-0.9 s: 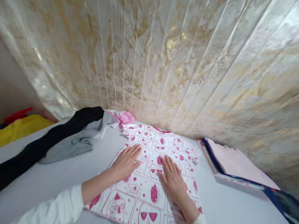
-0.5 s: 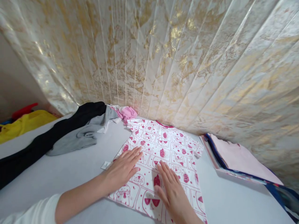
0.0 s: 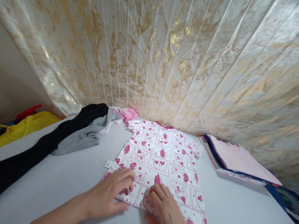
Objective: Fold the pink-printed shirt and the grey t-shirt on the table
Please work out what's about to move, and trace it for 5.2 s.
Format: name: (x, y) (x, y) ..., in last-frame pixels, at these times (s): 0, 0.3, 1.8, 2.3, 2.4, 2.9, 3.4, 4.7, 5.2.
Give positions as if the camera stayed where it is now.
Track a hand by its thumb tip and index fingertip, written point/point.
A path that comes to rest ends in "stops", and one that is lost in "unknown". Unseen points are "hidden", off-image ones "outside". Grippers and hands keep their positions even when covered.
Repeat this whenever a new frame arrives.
left hand: (125, 201)/(129, 195) (129, 195)/(128, 199) (102, 185)/(107, 189) unknown
right hand: (146, 213)/(147, 205) (151, 203)/(151, 206) (150, 208)/(143, 208) (161, 211)/(153, 207) (168, 212)/(159, 207) (186, 218)/(181, 218) (180, 219)/(178, 220) (176, 199)/(174, 183) (185, 195)/(182, 180)

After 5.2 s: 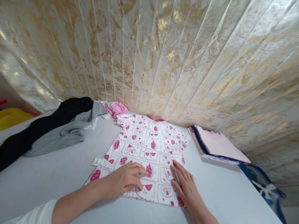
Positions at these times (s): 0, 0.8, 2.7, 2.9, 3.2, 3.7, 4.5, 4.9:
left hand: (140, 184)/(142, 192) (123, 174)/(135, 165) unknown
right hand: (173, 181)/(170, 168) (146, 174)/(140, 163) (154, 140)/(149, 133) (156, 134)/(154, 127) (162, 135)/(161, 130) (164, 134)/(162, 130) (160, 138)/(159, 133) (162, 167)/(167, 154)

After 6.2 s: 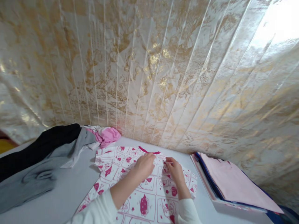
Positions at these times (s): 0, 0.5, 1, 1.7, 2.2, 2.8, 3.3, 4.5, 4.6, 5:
right hand: (169, 162)/(165, 158) (170, 158)/(168, 157) (172, 156)/(171, 156) (150, 175)/(154, 163) (164, 171)/(169, 163) (158, 162)/(164, 155) (153, 176)/(158, 164) (150, 193)/(153, 177) (140, 207)/(143, 185) (168, 198)/(171, 182)

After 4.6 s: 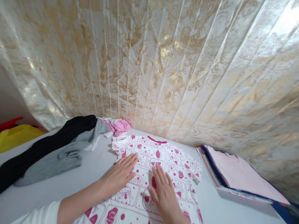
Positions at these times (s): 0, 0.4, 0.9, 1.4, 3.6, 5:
white t-shirt with pink print: (150, 180) (150, 180) (150, 180) (150, 180) (158, 178) (159, 184)
left hand: (136, 172)/(140, 158) (135, 169)/(138, 156) (119, 203)/(126, 180) (113, 201)/(120, 181) (134, 168)/(138, 167) (144, 147)/(149, 147)
right hand: (150, 186)/(152, 169) (175, 181)/(178, 169) outside/(165, 205) outside/(175, 211) (157, 151)/(162, 145) (159, 151)/(163, 144)

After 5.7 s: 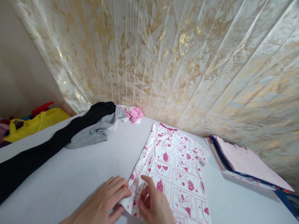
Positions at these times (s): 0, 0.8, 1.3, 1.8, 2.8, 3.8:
white t-shirt with pink print: (169, 172) (169, 171) (169, 169) (169, 169) (172, 162) (175, 155)
left hand: (115, 206)/(130, 201) (119, 204)/(125, 209) (125, 201)/(144, 188) (139, 186)/(150, 171) (147, 177)/(152, 157) (153, 162)/(154, 148)
right hand: (140, 200)/(140, 179) (149, 194)/(145, 182) (153, 171)/(148, 161) (160, 137)/(157, 128) (168, 139)/(169, 134) (155, 121)/(154, 122)

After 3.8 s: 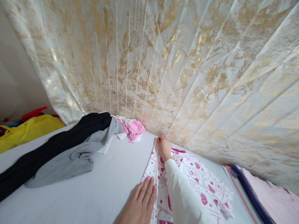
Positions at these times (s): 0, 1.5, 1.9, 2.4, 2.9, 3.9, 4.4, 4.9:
white t-shirt with pink print: (185, 190) (175, 191) (173, 189) (173, 190) (172, 197) stops
left hand: (155, 212)/(158, 186) (163, 157)/(168, 157) (160, 176)/(163, 179) (157, 175)/(163, 174) (155, 173)/(162, 165) (130, 202)/(146, 190) (131, 203)/(146, 191) outside
right hand: (159, 139)/(158, 140) (181, 159)/(183, 161) (180, 154)/(179, 155) (178, 160)/(174, 151) (160, 167)/(163, 155) outside outside outside

